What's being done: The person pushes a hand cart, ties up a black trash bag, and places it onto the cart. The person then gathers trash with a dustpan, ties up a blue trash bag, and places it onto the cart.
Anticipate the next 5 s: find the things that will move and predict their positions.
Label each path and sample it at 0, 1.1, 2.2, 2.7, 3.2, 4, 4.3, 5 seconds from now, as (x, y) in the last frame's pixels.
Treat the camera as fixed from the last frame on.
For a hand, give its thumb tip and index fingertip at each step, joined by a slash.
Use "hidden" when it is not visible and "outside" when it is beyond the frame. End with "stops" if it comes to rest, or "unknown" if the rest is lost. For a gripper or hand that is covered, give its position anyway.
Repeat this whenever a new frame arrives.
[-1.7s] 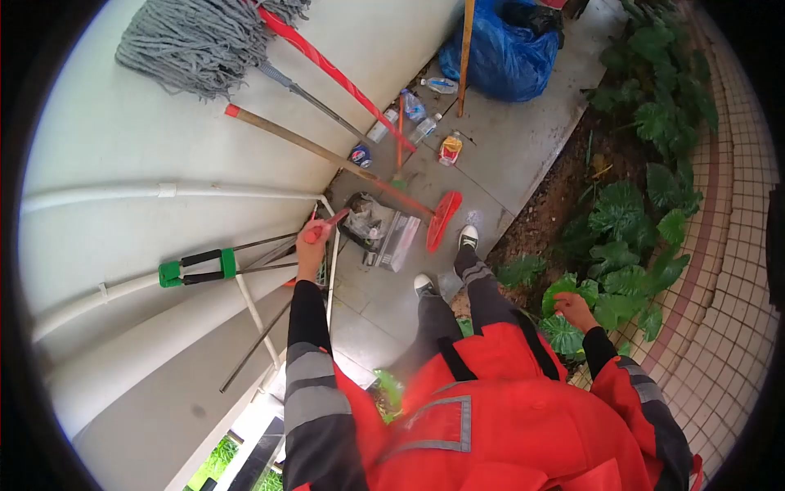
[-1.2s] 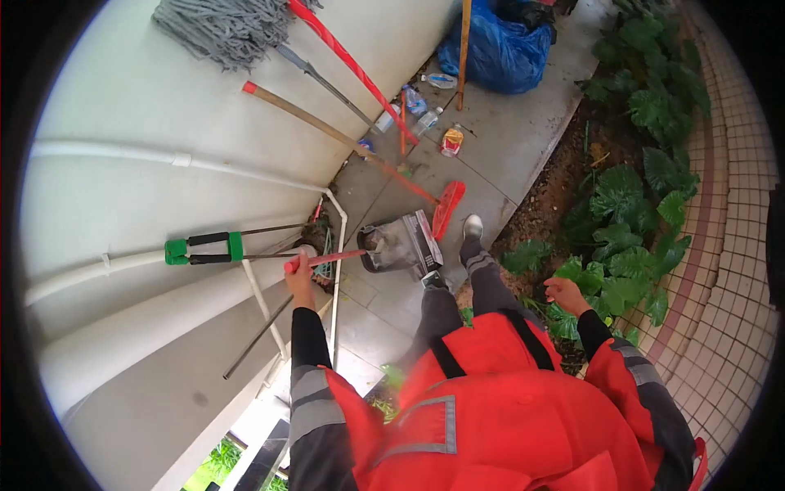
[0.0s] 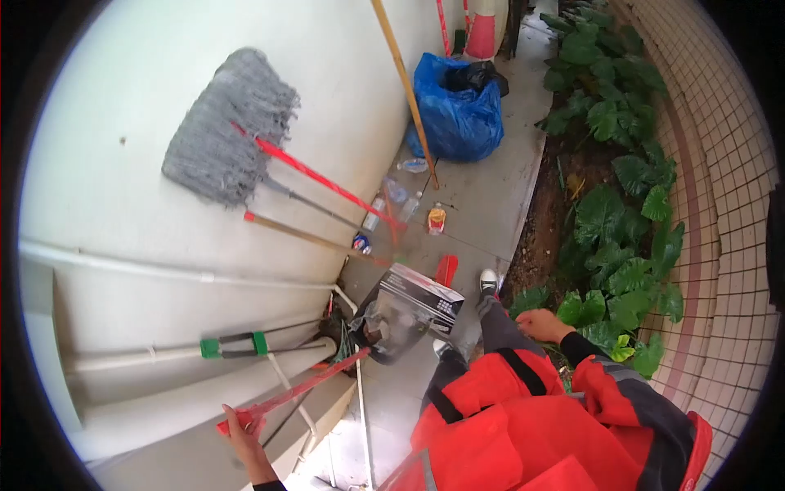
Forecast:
black dustpan with long red handle: (383, 331) (523, 78) (498, 68) (507, 68) (473, 56) (451, 57) (445, 56) (458, 29)
blue trash bag: (456, 110) (456, 110) (456, 110) (450, 95) (458, 102) (460, 113) stops
flattened cardboard box: (421, 297) (500, 71) (471, 63) (467, 69) (450, 61) (439, 79) stops
left hand: (226, 405)/(244, 411) (483, 126)/(482, 128) (454, 92)/(453, 93) (444, 70)/(443, 72) (447, 66)/(442, 68) (425, 68)/(422, 67) (447, 71)/(445, 72) (477, 116)/(475, 118)
right hand: (521, 327)/(519, 323) (560, 98)/(558, 103) (542, 60)/(540, 69) (555, 66)/(552, 72) (527, 59)/(526, 62) (534, 78)/(526, 68) (536, 79)/(527, 66) (541, 64)/(535, 53)

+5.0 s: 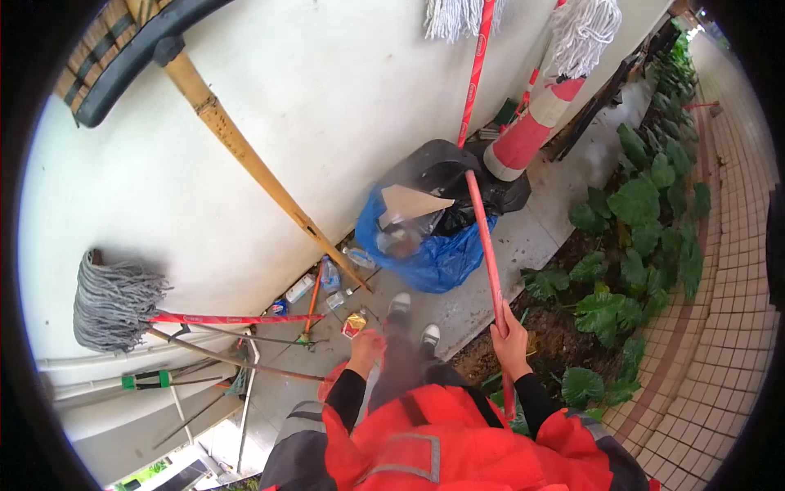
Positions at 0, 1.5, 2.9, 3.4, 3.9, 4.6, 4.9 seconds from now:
black dustpan with long red handle: (442, 169) (342, 359) (409, 325) (315, 384) (261, 400) (279, 343) (281, 344)
left hand: (374, 331)/(374, 329) (369, 460)/(358, 452) outside/(286, 475) (182, 462)/(205, 472) (201, 418)/(207, 420) (236, 386)/(233, 388) (243, 405)/(244, 403)
right hand: (496, 329)/(507, 302) (347, 442)/(349, 451) (446, 281)/(448, 277) (466, 241)/(469, 244) (442, 239)/(448, 232) (438, 253)/(440, 255) (451, 255)/(454, 261)

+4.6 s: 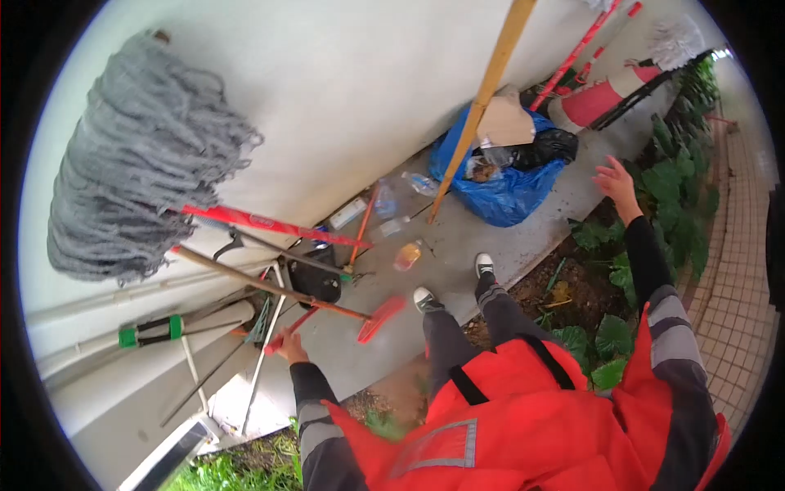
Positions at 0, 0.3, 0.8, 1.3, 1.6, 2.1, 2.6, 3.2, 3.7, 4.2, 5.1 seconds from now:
blue trash bag: (500, 172) (500, 172) (500, 172) (496, 164) (501, 152) (521, 144) (524, 137) (505, 151) (516, 154) (522, 158) (534, 147)
flattened cardboard box: (505, 122) (505, 122) (505, 122) (509, 120) (522, 136) (519, 129) (515, 132) (515, 132) (515, 132) (515, 132) hidden
left hand: (285, 328)/(279, 331) (292, 353)/(290, 350) (453, 266)/(450, 262) (467, 143)/(462, 137) (463, 125)/(455, 121) (505, 115)/(503, 116) (502, 100)/(501, 105) (496, 99)/(492, 103) (480, 106)/(479, 111) (487, 114)/(487, 117) (560, 141)/(564, 126)
right hand: (604, 164)/(598, 167) (588, 174)/(584, 181) (569, 165)/(564, 166) (526, 136)/(523, 141) (535, 159)/(533, 160) (515, 148)/(512, 151) (554, 143)/(558, 141) (554, 162)/(552, 157) (595, 188)/(593, 186) (611, 185)/(612, 184) (561, 135)/(557, 138)

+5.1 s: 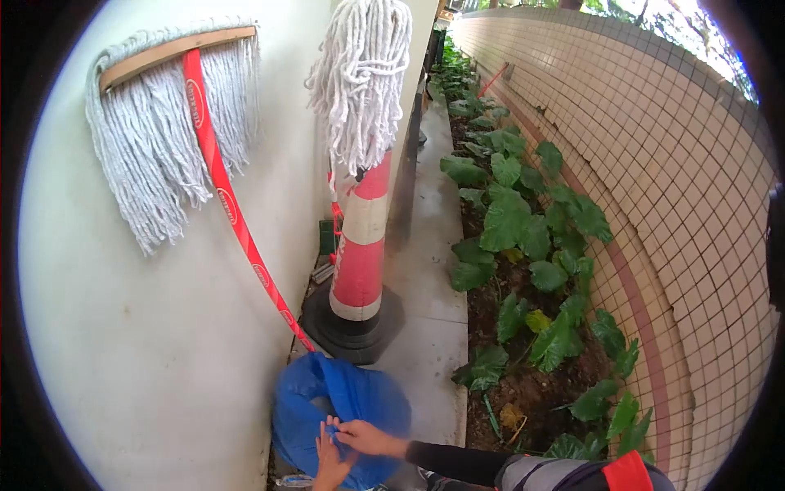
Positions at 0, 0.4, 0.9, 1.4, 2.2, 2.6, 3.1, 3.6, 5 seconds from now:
blue trash bag: (340, 415) (330, 429) (361, 460) (375, 469) (359, 451) (363, 465) (359, 465) (358, 465) (351, 452)
left hand: (343, 443)/(331, 421) (348, 435)/(343, 426) (339, 438)/(341, 441) (351, 456)/(352, 452) (345, 446)/(343, 445) (349, 448)/(348, 442) (347, 446)/(350, 444) (340, 452)/(344, 451) (377, 476)/(367, 478)
right hand: (337, 433)/(339, 436) (333, 437)/(321, 437) (332, 438)/(318, 432) (369, 466)/(364, 461) (346, 411)/(346, 413) (362, 453)/(361, 450) (364, 450)/(359, 449) (340, 443)/(333, 443) (349, 353)/(343, 339)

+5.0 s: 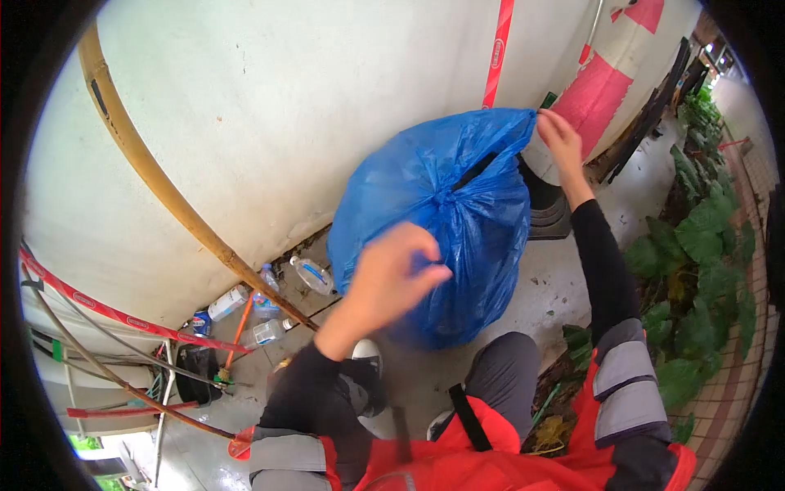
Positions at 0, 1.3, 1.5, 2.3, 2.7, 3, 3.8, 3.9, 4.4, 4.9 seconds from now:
blue trash bag: (432, 223) (463, 249) (474, 242) (471, 244) (442, 253) (433, 260) (397, 271) (397, 271) (403, 266) (423, 257)
left hand: (436, 269)/(420, 251) (398, 191)/(390, 185) (445, 217)/(438, 168) (464, 235)/(466, 206) (461, 214)/(457, 206) (443, 202)/(453, 209) (441, 214)/(439, 210) (444, 217)/(441, 213) (439, 213)/(433, 213) (427, 220)/(428, 232)
right hand: (543, 122)/(544, 112) (454, 216)/(462, 187) (443, 240)/(440, 209) (472, 195)/(450, 185) (458, 196)/(453, 173) (467, 208)/(467, 201) (441, 192)/(430, 197) (449, 198)/(436, 199) (461, 189)/(459, 178) (489, 203)/(487, 197)

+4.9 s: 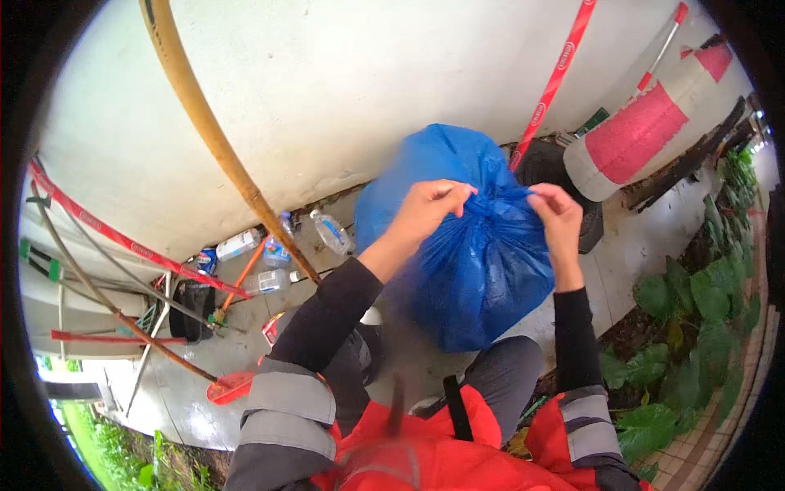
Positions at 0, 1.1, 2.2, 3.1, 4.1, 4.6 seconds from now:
blue trash bag: (456, 237) (465, 239) (469, 239) (465, 238) (448, 209) (419, 208)
left hand: (470, 200)/(467, 212) (492, 217)/(481, 206) (489, 210)/(495, 205) (477, 250)/(480, 242) (393, 169)/(393, 158) (130, 429)/(135, 430)
right hand: (532, 199)/(532, 193) (505, 232)/(500, 226) (518, 199)/(505, 182) (502, 196)/(508, 185) (465, 230)/(478, 215) (509, 239)/(516, 222)

